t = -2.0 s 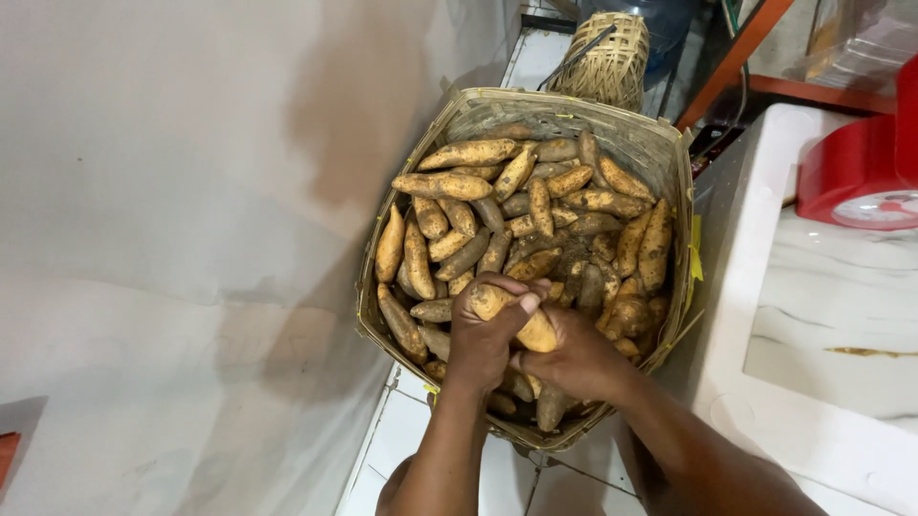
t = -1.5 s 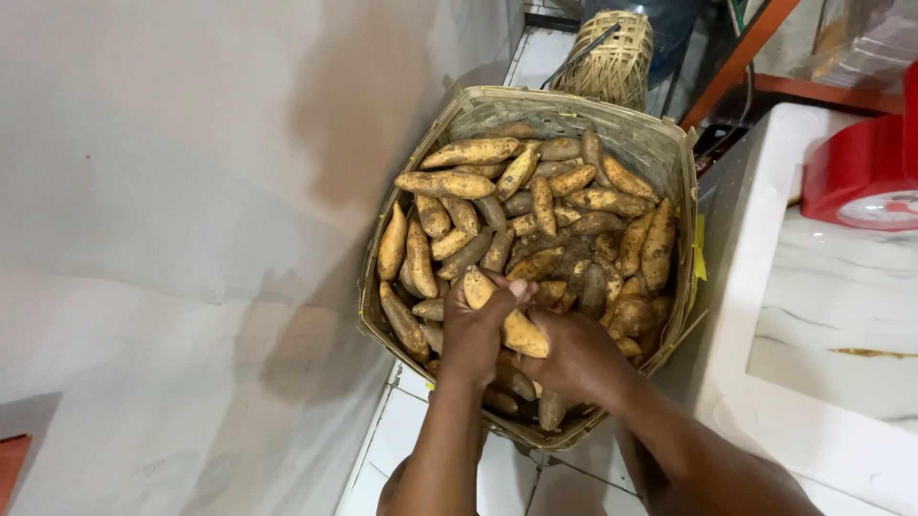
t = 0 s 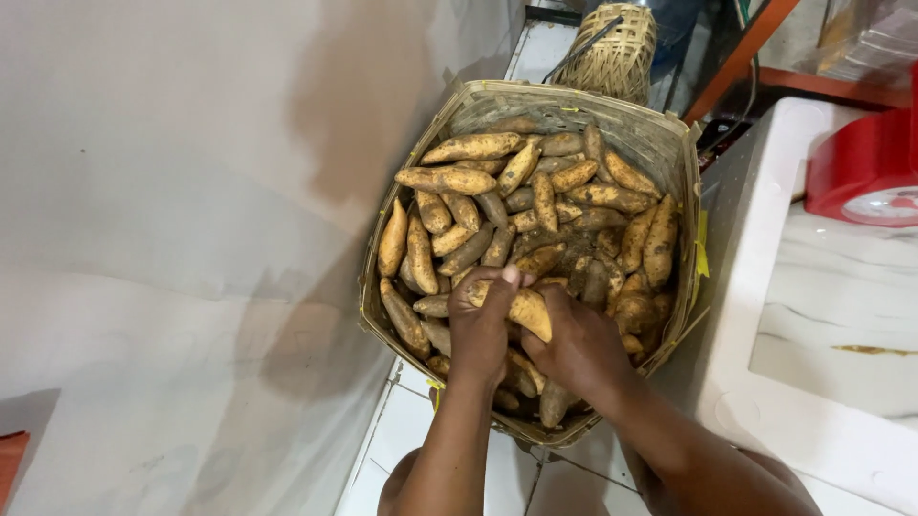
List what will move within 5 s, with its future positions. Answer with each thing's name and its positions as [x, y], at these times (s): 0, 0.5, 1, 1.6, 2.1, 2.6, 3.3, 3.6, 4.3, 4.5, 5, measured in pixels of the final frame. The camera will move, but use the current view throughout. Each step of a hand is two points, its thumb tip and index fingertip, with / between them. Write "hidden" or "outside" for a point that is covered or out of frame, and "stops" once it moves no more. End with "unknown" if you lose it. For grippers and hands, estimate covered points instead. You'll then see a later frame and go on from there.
yellow-orange sweet potato: [516, 304] [508, 317] [513, 320] [528, 310] [561, 270] [593, 290] [588, 289] [587, 289] [600, 296] [602, 293] [592, 295]
left hand: [512, 269]/[513, 279] [490, 263]/[496, 287] [474, 261]/[505, 287] [474, 267]/[526, 260] [566, 295]/[553, 251] [601, 320]/[576, 259] [603, 353]/[555, 264] [596, 338]/[562, 263] [609, 349]/[568, 267] [617, 341]/[555, 260] [608, 346]/[604, 327]
right hand: [522, 338]/[539, 304] [512, 355]/[525, 317] [515, 352]/[523, 329] [549, 305]/[528, 311] [599, 268]/[560, 269] [612, 240]/[579, 270] [567, 268]/[575, 270] [568, 260]/[574, 252] [614, 230]/[582, 273] [602, 237]/[582, 254] [577, 264]/[572, 250]

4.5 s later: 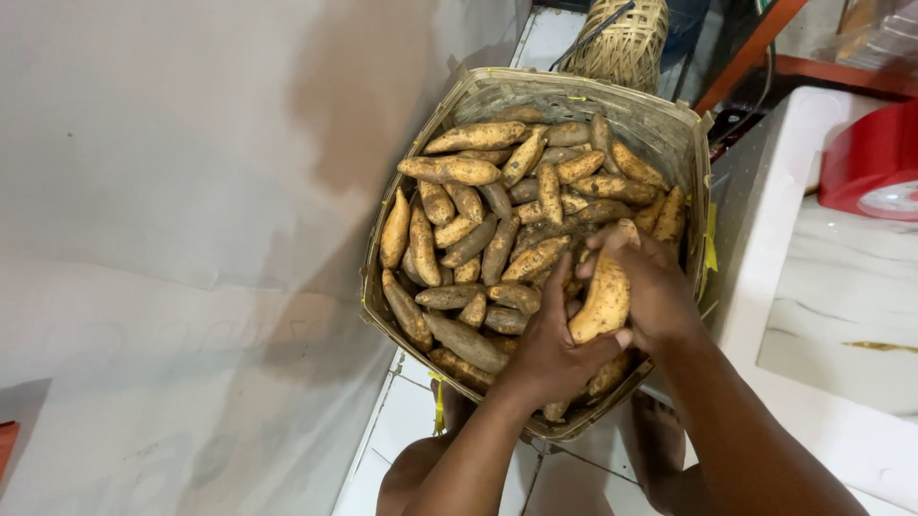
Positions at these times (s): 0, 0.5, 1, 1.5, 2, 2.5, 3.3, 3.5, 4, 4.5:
yellow-orange sweet potato: [608, 287] [599, 289] [600, 290] [599, 288] [594, 289] [589, 285] [610, 293] [584, 277] [584, 287] [593, 284]
left hand: [624, 337]/[561, 252] [614, 341]/[609, 322] [618, 343]/[592, 312] [605, 347]/[582, 314] [601, 358]/[591, 323] [604, 341]/[575, 309] [617, 356]/[591, 317] [605, 330]/[580, 294] [609, 328]/[600, 303] [602, 337]/[580, 305]
right hand: [609, 229]/[588, 247] [584, 257]/[579, 243] [584, 255]/[587, 241] [576, 259]/[585, 241] [567, 279]/[576, 255] [551, 278]/[584, 243] [645, 216]/[599, 254] [558, 276]/[559, 266] [609, 238]/[557, 255] [621, 228]/[580, 242]

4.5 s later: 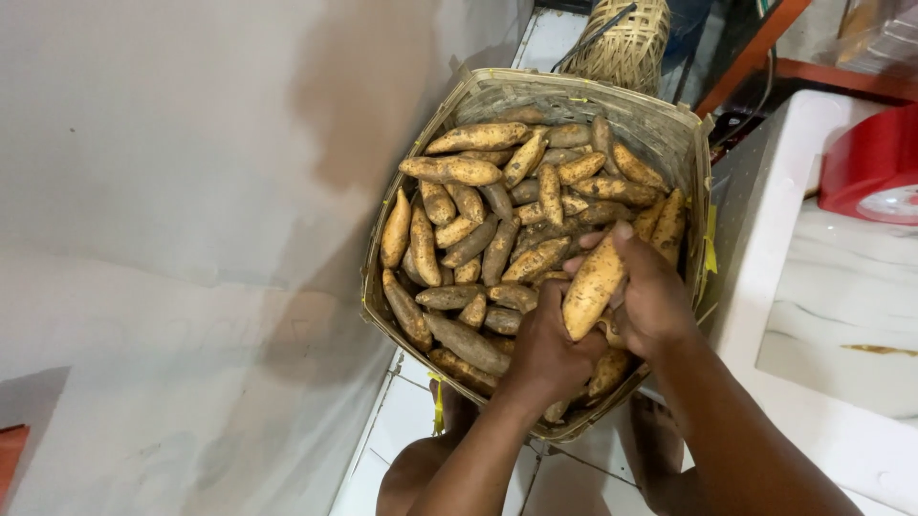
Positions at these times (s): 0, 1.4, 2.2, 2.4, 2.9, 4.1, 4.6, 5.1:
yellow-orange sweet potato: [594, 284] [611, 292] [584, 280] [601, 285] [615, 290] [604, 297] [585, 298] [600, 299]
left hand: [603, 337]/[581, 305] [618, 337]/[609, 314] [596, 320]/[586, 284] [612, 340]/[594, 306] [615, 354]/[613, 314] [628, 347]/[595, 301] [560, 292]/[588, 307] [612, 338]/[605, 340]
right hand: [622, 229]/[581, 242] [637, 225]/[592, 252] [563, 264]/[561, 249] [645, 223]/[584, 256] [652, 229]/[602, 260] [621, 229]/[594, 258] [616, 244]/[593, 249] [588, 257]/[579, 251]

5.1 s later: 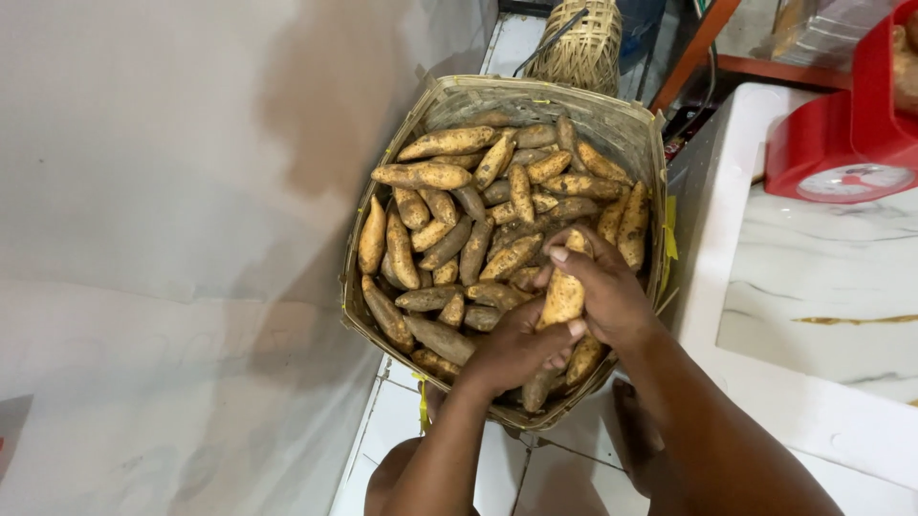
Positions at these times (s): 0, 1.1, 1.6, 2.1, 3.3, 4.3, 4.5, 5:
yellow-orange sweet potato: [565, 290] [556, 279] [557, 278] [569, 277] [557, 282] [488, 277] [479, 291] [497, 299]
left hand: [578, 326]/[573, 328] [575, 329]/[565, 271] [566, 299]/[562, 270] [587, 315]/[580, 293] [559, 294]/[559, 264] [504, 276]/[450, 258] [425, 259]/[451, 269] [469, 251]/[477, 254]
right hand: [552, 250]/[544, 245] [531, 261]/[568, 222] [534, 258]/[577, 217] [548, 249]/[547, 252] [533, 267]/[573, 212] [508, 325]/[499, 288] [491, 343]/[487, 302] [530, 321]/[497, 328]

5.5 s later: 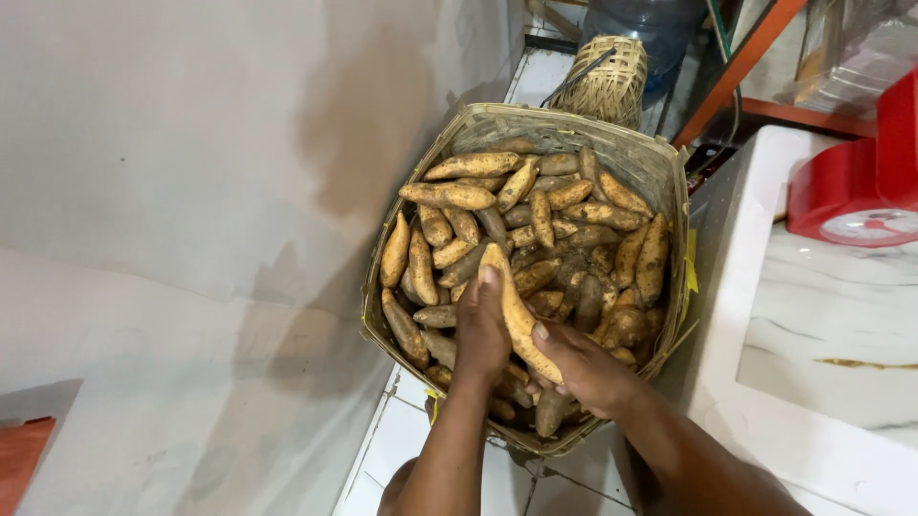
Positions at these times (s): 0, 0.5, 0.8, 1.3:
left hand: [505, 276]/[513, 275] [502, 269]/[515, 281] [481, 268]/[502, 264] [465, 265]/[485, 277]
right hand: [535, 328]/[506, 345] [506, 373]/[500, 349] [534, 333]/[510, 368] [513, 348]/[493, 339]

